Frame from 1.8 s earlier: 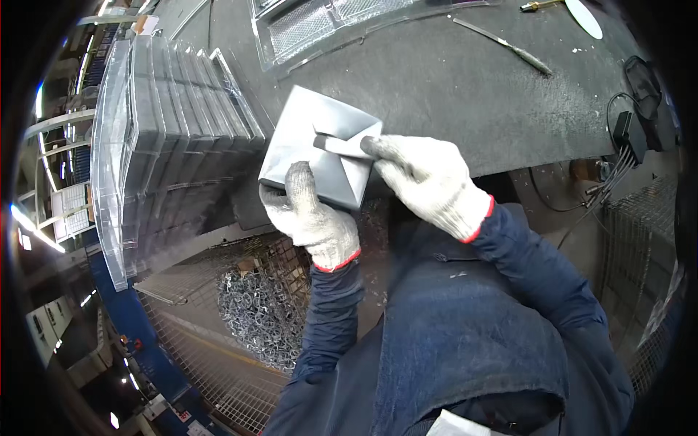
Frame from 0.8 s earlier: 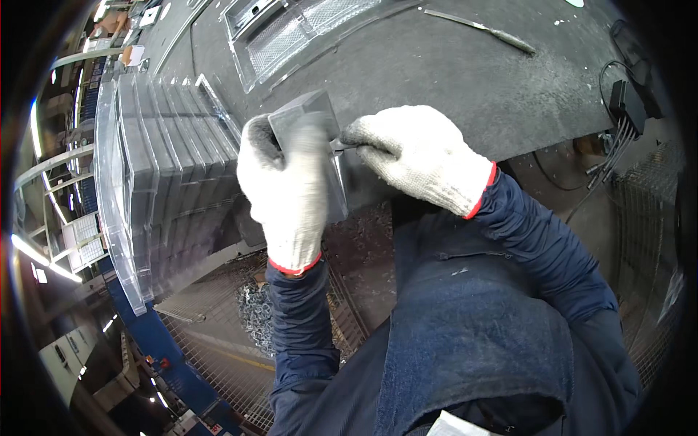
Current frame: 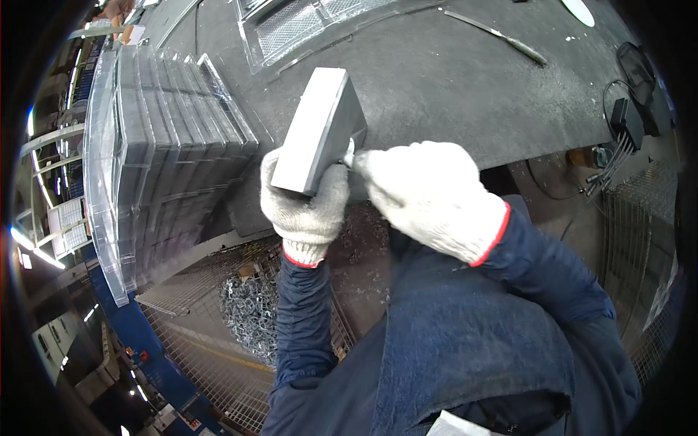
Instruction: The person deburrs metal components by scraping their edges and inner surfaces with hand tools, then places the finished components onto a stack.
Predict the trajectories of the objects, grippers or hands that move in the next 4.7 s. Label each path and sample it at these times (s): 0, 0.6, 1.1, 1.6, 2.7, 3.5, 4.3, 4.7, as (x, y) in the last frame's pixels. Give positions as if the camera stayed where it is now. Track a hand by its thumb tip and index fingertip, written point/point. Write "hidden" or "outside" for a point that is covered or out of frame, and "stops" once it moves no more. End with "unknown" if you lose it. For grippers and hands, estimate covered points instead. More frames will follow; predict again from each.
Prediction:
square pyramid-shaped metal cap: (322, 131) (323, 143) (314, 133) (335, 119) (319, 135) (325, 138) (322, 118) (326, 119)
flat scraper with white wrapped handle: (350, 158) (351, 163) (362, 155) (374, 147) (346, 145) (366, 162) (360, 135) (375, 166)
left hand: (335, 165)/(295, 145) (340, 179)/(296, 160) (325, 145)/(283, 112) (327, 139)/(282, 126) (292, 146)/(271, 136) (296, 153)/(272, 145) (289, 116)/(278, 114) (296, 121)/(268, 111)
right hand: (375, 178)/(382, 176) (374, 183)/(379, 180) (352, 155)/(349, 142) (396, 182)/(391, 162) (376, 165)/(364, 146) (398, 187)/(387, 165) (385, 159)/(373, 139) (406, 178)/(391, 162)

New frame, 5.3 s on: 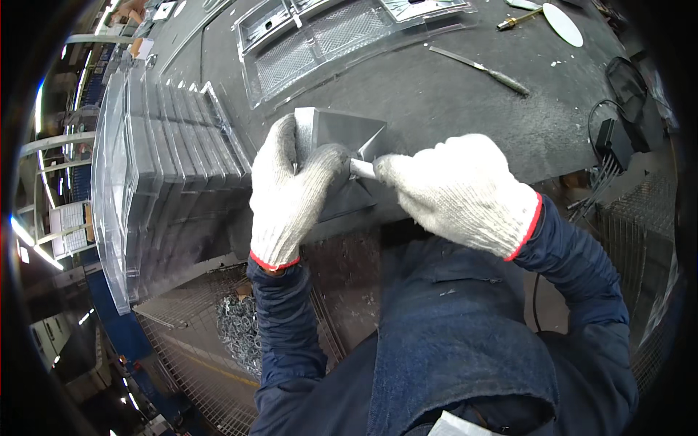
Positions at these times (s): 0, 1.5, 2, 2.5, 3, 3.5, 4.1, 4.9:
square pyramid-shaped metal cap: (338, 150) (324, 134) (330, 147) (337, 142) (108, 246) (100, 257) (112, 252) hidden
flat scraper with white wrapped handle: (365, 169) (353, 133) (350, 167) (376, 138) (459, 109) (410, 137) (395, 162) (395, 145)
left hand: (337, 150)/(314, 121) (302, 127)/(295, 113) (300, 154)/(288, 147) (334, 162)/(304, 138) (138, 279)/(111, 245) (113, 280)/(105, 268) (127, 248)/(110, 246) (359, 22)/(339, 24)
right hand: (399, 187)/(397, 171) (377, 147)/(361, 118) (380, 201)/(363, 179) (414, 162)/(392, 141) (482, 125)/(467, 101) (446, 151)/(427, 127) (431, 170)/(414, 148) (428, 172)/(408, 132)

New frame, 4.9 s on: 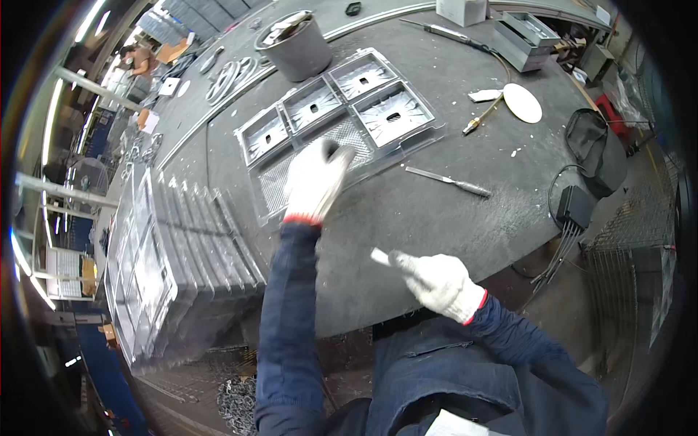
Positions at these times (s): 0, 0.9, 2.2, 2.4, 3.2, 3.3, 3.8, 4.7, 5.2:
square pyramid-shaped metal cap: (393, 116) (304, 236) (354, 267) (356, 265) (354, 263) (344, 271) (343, 304) (341, 263) (340, 264)
flat scraper with white wrapped handle: (384, 258) (414, 228) (421, 232) stops
thin metal file with handle: (447, 181) (447, 181) (383, 280) (384, 293) (377, 283) (399, 290) (389, 279) (398, 293) (370, 272)
left hand: (352, 151)/(335, 149) (279, 252)/(251, 237) (361, 267)/(329, 233) (364, 267)/(333, 233) (360, 267)/(329, 234) (341, 268)/(310, 243) (318, 306)/(303, 272) (348, 296)/(317, 273) (349, 295)/(321, 277)
right hand: (411, 276)/(394, 248) (430, 227)/(427, 200) (416, 294)/(400, 276) (415, 306)/(401, 288) (406, 295)/(396, 281) (421, 299)/(409, 283) (409, 295)/(402, 285) (431, 307)/(418, 289) (403, 292)/(392, 274)

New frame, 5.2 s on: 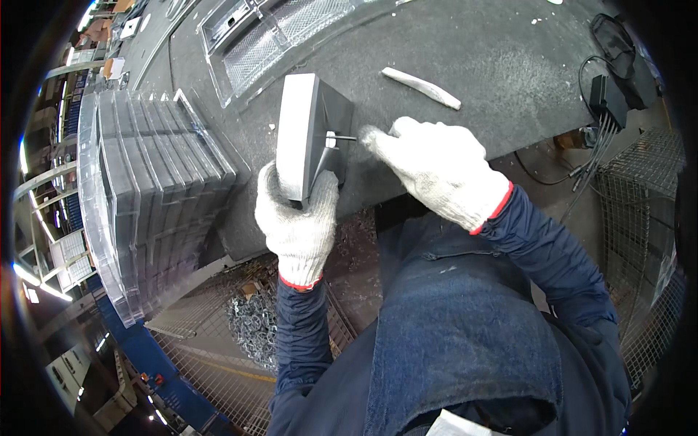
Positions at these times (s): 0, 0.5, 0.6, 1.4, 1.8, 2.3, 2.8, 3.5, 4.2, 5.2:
flat scraper with white wrapped handle: (422, 88) (422, 88) (422, 88) (422, 88) (422, 88) (383, 126) (339, 145) (342, 138) (379, 144) (341, 141)
thin metal file with handle: (351, 138) (345, 153) (340, 140) (341, 153) (407, 102) (427, 42) stops
right hand: (400, 167)/(383, 143) (388, 178)/(376, 152) (387, 166)/(373, 141) (385, 170)/(372, 153) (444, 112)/(431, 96) (410, 139)/(402, 120) (357, 158)/(340, 141) (345, 136)/(355, 125) (403, 141)/(402, 140) (361, 158)/(355, 147)

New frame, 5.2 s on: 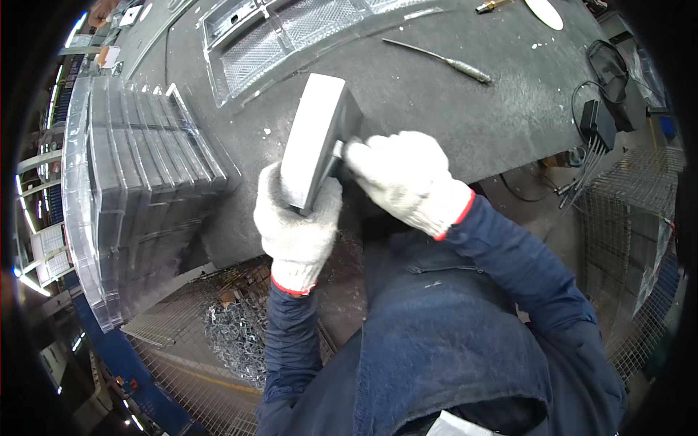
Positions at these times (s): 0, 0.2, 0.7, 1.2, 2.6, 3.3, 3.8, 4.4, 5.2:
square pyramid-shaped metal cap: (318, 140) (317, 124) (341, 124) (330, 131) (317, 149) (321, 140) (329, 134) (331, 149) (319, 154)
flat scraper with white wrapped handle: (342, 150) (347, 150) (368, 122) (349, 132) (329, 171) (339, 175) (333, 170) (331, 173) (328, 178)
left hand: (328, 181)/(292, 159) (324, 163)/(289, 135) (383, 60)/(330, 59) (350, 77)/(369, 44) (294, 132)/(280, 106) (307, 136)/(292, 110) (314, 142)/(298, 111) (335, 108)/(305, 85) (317, 119)/(300, 91)
right hand: (361, 169)/(357, 158) (369, 169)/(374, 161) (382, 132)/(379, 120) (382, 134)/(375, 123) (369, 181)/(348, 160) (364, 182)/(361, 176) (355, 183)/(341, 171) (358, 158)/(352, 145) (362, 180)/(351, 168)

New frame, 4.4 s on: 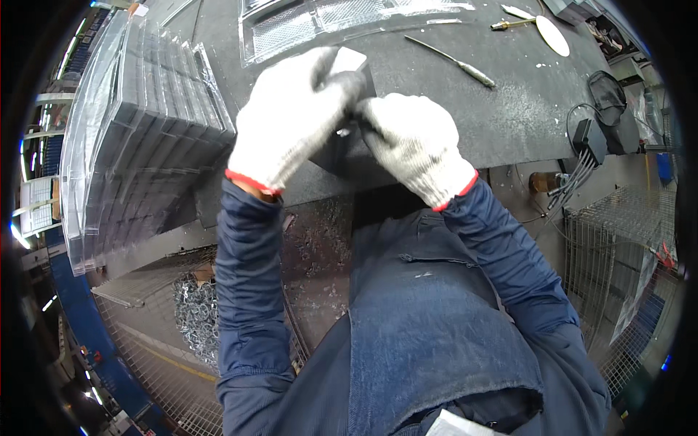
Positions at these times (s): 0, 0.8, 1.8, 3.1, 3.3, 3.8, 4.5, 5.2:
square pyramid-shaped metal cap: (345, 114) (333, 116) (335, 102) (302, 109) (302, 107) (302, 107) (306, 96) (342, 112)
flat scraper with white wrapped handle: (345, 130) (343, 130) (341, 122) (337, 131) (328, 117) (312, 110) (383, 99) (366, 119)
left hand: (358, 75)/(332, 57) (341, 80)/(327, 60) (336, 96)/(308, 55) (272, 61)/(278, 58) (274, 63)/(280, 62) (274, 69)/(279, 65) (274, 101)/(264, 91) (357, 149)/(331, 113)
right hand: (367, 128)/(364, 115) (368, 148)/(360, 135) (362, 138)/(358, 129) (369, 154)/(343, 129) (362, 148)/(337, 123) (347, 131)/(322, 112) (398, 126)/(389, 101) (387, 138)/(369, 107)

